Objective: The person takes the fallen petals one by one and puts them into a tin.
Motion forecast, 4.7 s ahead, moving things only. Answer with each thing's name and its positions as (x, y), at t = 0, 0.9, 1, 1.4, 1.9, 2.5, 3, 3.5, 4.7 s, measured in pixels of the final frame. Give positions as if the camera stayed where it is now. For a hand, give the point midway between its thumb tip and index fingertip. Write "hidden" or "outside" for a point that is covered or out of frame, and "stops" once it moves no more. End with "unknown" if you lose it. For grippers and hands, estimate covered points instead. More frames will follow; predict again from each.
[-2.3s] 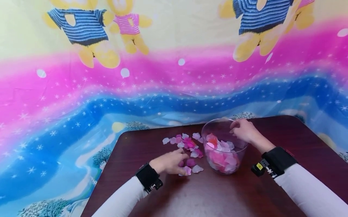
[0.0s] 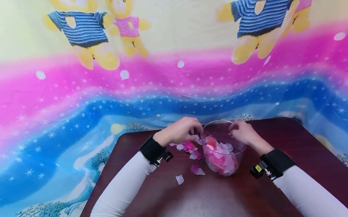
white petal: (201, 172) (201, 172) (201, 172) (202, 177) (204, 180) (204, 180) (204, 180) (200, 172) hidden
pale pink petal: (179, 180) (190, 179) (193, 178) hidden hidden hidden hidden hidden hidden
left hand: (201, 138) (197, 173) (200, 174) (202, 174) (201, 142) (204, 130) (199, 155) (201, 161) (186, 147)

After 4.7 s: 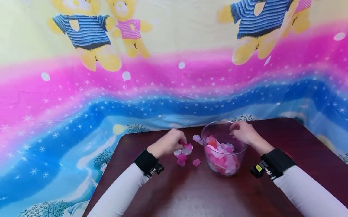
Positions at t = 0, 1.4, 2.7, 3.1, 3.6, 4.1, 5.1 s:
pale lilac petal: (197, 138) hidden (198, 138) (219, 133) hidden hidden hidden
bunch of pink and white petals: (182, 156) (182, 156) (182, 156) (182, 156) (182, 156) (185, 155) (208, 134)
left hand: (187, 147) (205, 135) (199, 139) (222, 136) (193, 144) (187, 160) (208, 134)

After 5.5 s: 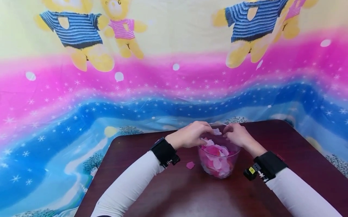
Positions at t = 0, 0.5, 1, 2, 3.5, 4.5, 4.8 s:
mauve petal: (172, 145) (172, 145) (172, 145) (176, 152) (176, 151) (181, 137) (208, 135)
left hand: (211, 139) (184, 138) (167, 149) (176, 155) (173, 147) (182, 141) (208, 136)

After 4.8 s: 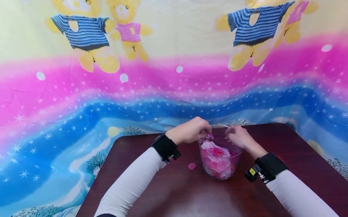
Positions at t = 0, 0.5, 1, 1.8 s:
left hand: (210, 137) (208, 135) (195, 164) unknown

